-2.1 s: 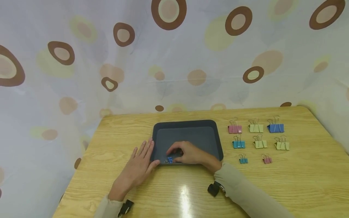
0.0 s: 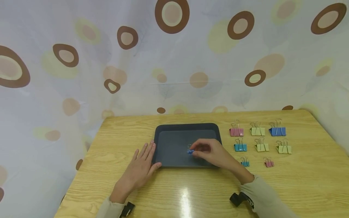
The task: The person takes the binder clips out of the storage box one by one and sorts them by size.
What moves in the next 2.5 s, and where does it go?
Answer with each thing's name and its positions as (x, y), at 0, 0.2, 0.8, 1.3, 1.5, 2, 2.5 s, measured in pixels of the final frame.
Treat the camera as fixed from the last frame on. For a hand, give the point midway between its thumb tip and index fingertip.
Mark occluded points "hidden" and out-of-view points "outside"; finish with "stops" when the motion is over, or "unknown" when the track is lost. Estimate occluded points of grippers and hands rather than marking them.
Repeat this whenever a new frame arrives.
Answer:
small blue binder clip: (190, 151) (195, 152) (220, 153) (245, 154) (257, 155) (271, 159) (285, 162)
right hand: (195, 151) (200, 151) (223, 151) (250, 152) (261, 153) (275, 157) (287, 159)

